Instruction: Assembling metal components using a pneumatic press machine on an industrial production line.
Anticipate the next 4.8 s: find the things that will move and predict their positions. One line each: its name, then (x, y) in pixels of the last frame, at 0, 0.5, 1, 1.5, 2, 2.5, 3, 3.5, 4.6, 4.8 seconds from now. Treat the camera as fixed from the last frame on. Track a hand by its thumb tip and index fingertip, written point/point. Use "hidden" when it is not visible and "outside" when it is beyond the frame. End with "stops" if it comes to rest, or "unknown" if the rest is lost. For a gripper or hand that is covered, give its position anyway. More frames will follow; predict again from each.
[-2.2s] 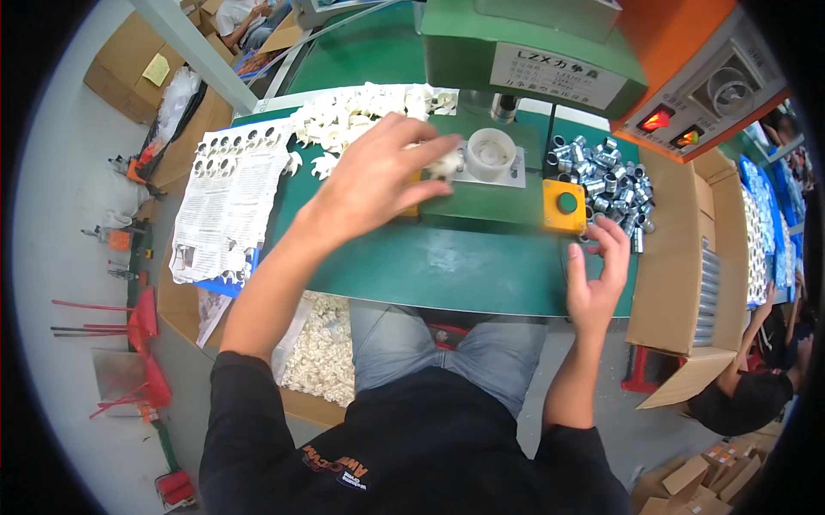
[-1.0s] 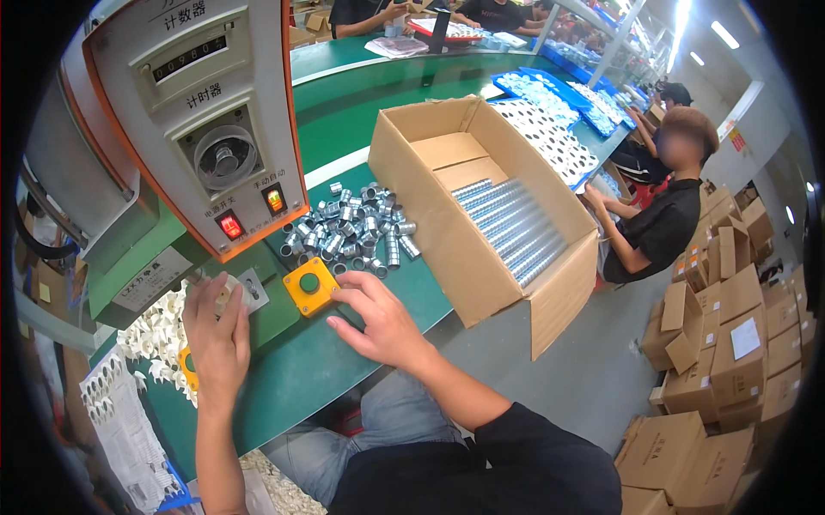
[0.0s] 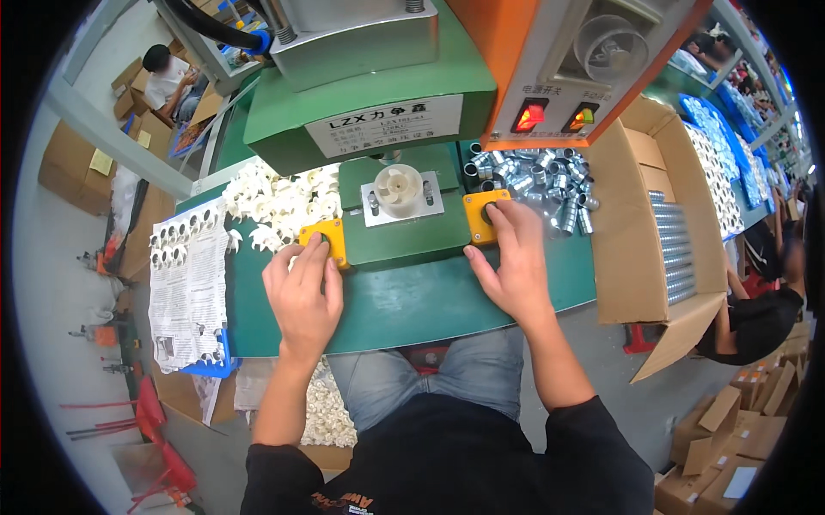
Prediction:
white plastic impeller: (398, 188) (398, 188) (398, 188) (370, 154) (355, 165) (169, 246) (193, 246) hidden hidden hidden
short metal sleeve: hidden hidden hidden hidden (545, 250) (553, 261) (562, 262) (500, 224) (411, 167) (386, 153)
short metal sleeve: hidden hidden hidden hidden (544, 250) (555, 263) (566, 266) (504, 228) (422, 221) (422, 253)
short metal sleeve: hidden hidden hidden hidden (544, 250) (554, 260) (564, 263) (503, 225) (422, 218) (421, 250)
left hand: (328, 265)/(324, 246) (311, 258)/(308, 237) (309, 253)/(306, 234) (370, 172)/(353, 149) (371, 174)/(342, 146) (187, 239)/(172, 234) (205, 247)/(189, 237) (202, 242)/(191, 226) (300, 279)/(290, 253) (313, 286)/(304, 262)
right hand: (473, 250)/(493, 210) (464, 249)/(480, 212) (510, 253)/(521, 237) (523, 261)/(532, 236) (535, 259)/(547, 246) (551, 259)/(555, 246) (557, 257)/(564, 247) (496, 233)/(507, 207) (435, 203)/(423, 182) (425, 313)/(410, 297)

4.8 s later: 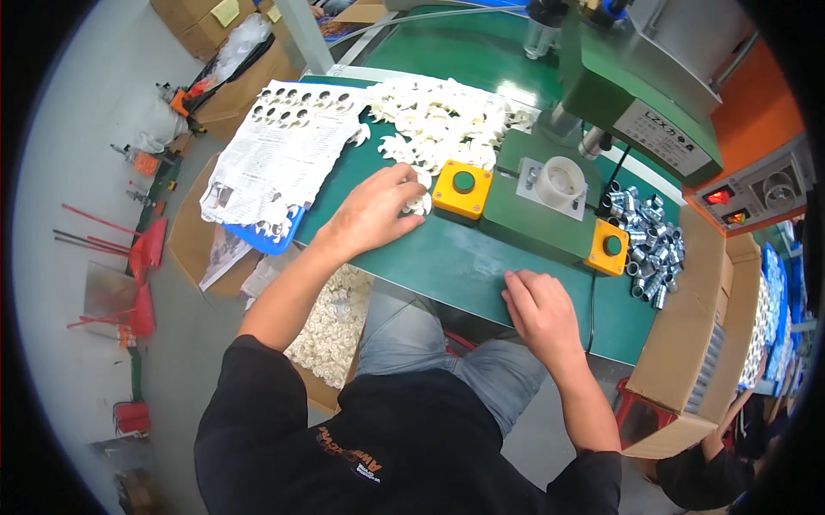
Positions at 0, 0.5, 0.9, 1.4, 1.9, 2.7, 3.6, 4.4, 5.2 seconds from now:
white plastic impeller: (419, 180) (415, 165) (554, 170) (562, 175) (563, 176) (563, 176) (563, 176) (563, 176) (494, 237)
short metal sleeve: (592, 144) (592, 144) (592, 144) (592, 144) (592, 144) (592, 144) (592, 144) (592, 144) (485, 233)
short metal sleeve: (557, 242) (519, 287) (518, 286) (518, 286) (518, 286) (518, 286) (541, 279) (533, 284) (533, 284)
short metal sleeve: (557, 240) (519, 285) (518, 283) (518, 283) (518, 283) (518, 283) (526, 240) (490, 269) (490, 269)
left hand: (418, 218)/(423, 191) (429, 189)/(428, 152) (558, 187)/(555, 160) (551, 205)/(564, 174) (521, 212)/(530, 166) (472, 223)/(476, 178) (522, 253)/(522, 231) (470, 275)/(471, 249) (479, 260)/(478, 208)
right hand: (510, 297)/(511, 275) (519, 300)/(525, 272) (544, 313)/(558, 288) (577, 296)/(597, 276) (588, 272)/(612, 244) (523, 296)/(541, 257) (534, 291)/(547, 278) (545, 272)/(568, 241) (468, 250)/(522, 183)

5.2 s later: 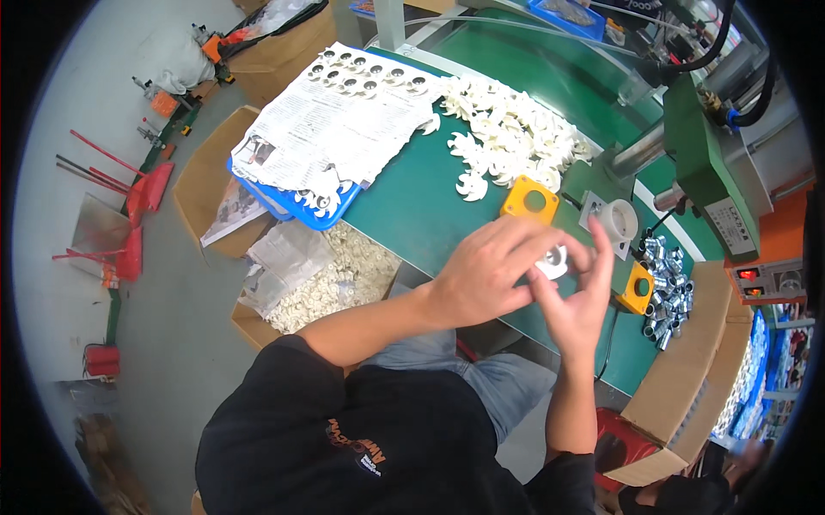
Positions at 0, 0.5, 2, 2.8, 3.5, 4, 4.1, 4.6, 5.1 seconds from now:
white plastic impeller: (552, 260) (392, 86) (338, 84) hidden hidden hidden hidden hidden hidden
short metal sleeve: (553, 257) hidden (339, 84) hidden hidden hidden hidden hidden hidden
left hand: (540, 280)/(556, 233) (412, 100)/(402, 79) (349, 91)/(340, 83) (329, 84)/(322, 83) (334, 80)/(328, 80) (357, 91)/(349, 94) (362, 91)/(354, 94) (369, 89)/(361, 91) (373, 92)/(366, 93)
right hand: (532, 269)/(591, 218) (509, 335)/(551, 266) (622, 361)/(630, 340) (622, 357)/(628, 338) (620, 356)/(625, 337) (616, 357)/(620, 338) (616, 357)/(621, 338) (615, 361)/(620, 343) (612, 363)/(616, 345)

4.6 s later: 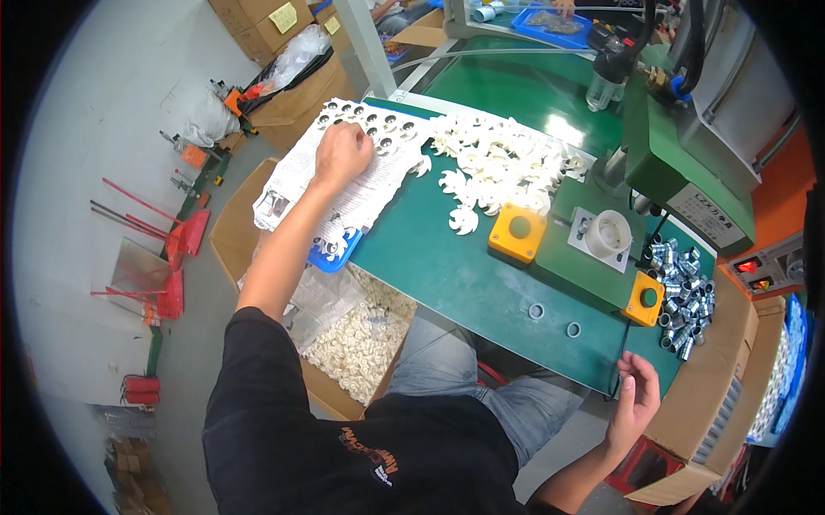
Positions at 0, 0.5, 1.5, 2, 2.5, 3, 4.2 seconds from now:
left hand: (365, 139)/(359, 142) (368, 142)/(364, 143) (368, 137)/(368, 130) (365, 137)/(360, 134) (369, 133)/(364, 130) (384, 143)/(376, 133) (386, 124)/(386, 118)
right hand: (626, 377)/(632, 357) (623, 379)/(628, 359) (620, 378)/(627, 359) (618, 376)/(624, 358) (616, 378)/(622, 359) stops

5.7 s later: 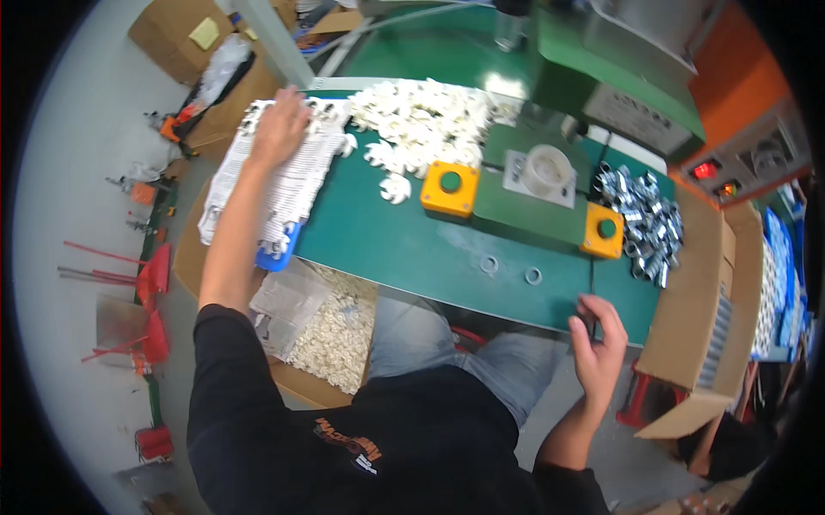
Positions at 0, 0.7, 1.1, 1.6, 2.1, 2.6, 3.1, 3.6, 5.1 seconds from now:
white plastic impeller: hidden (401, 165) (401, 165) (401, 165) (543, 170) (549, 166) (547, 165) (545, 165) (557, 131)
short metal sleeve: (532, 276) (549, 264) (572, 131) stops
short metal sleeve: (489, 265) (489, 265) (489, 265) (489, 265) (489, 265) (489, 265) (489, 265) (489, 265) (593, 213)
left hand: (305, 110)/(298, 96) (473, 264)/(477, 252) (450, 250)/(450, 233) (384, 201)/(371, 175) (541, 188)/(545, 164) (549, 173)/(549, 162) (557, 156)/(543, 151) (458, 197)/(454, 178) (576, 160)/(556, 117)
right hand: (570, 322)/(583, 301) (541, 273)/(555, 258) (555, 140)/(574, 129) (513, 261)/(531, 234) (475, 290)/(488, 260) (478, 302)/(492, 269) (525, 312)/(543, 280) (581, 256)/(614, 229) (574, 225)/(595, 199)

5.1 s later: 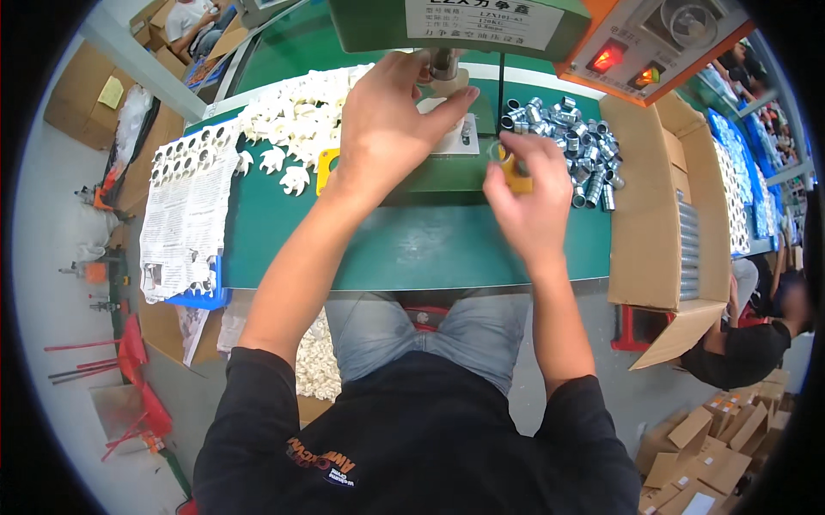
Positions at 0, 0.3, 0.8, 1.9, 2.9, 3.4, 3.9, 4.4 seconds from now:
white plastic impeller: (445, 81) (390, 103) (200, 160) hidden hidden hidden hidden hidden
white plastic impeller: (272, 160) (272, 160) (272, 160) (275, 159) (440, 113) (438, 115) stops
short metal sleeve: (443, 71) (390, 100) (202, 156) hidden hidden hidden hidden hidden
short metal sleeve: (500, 153) (455, 87) hidden (447, 75) (447, 75) (447, 75) hidden hidden
left hand: (468, 103)/(437, 66) (409, 120)/(386, 87) (220, 160)/(199, 142) (284, 170)/(283, 140) (437, 137)/(421, 111) (442, 141)/(424, 112) (442, 158)/(438, 114) (372, 206)/(356, 178)
right hand: (490, 173)/(504, 139) (450, 106)/(488, 50) (450, 97)/(491, 53) (545, 214)/(558, 188) (546, 249)/(565, 216) (531, 251)/(545, 217) (529, 233)/(543, 198) (516, 209)/(532, 168)

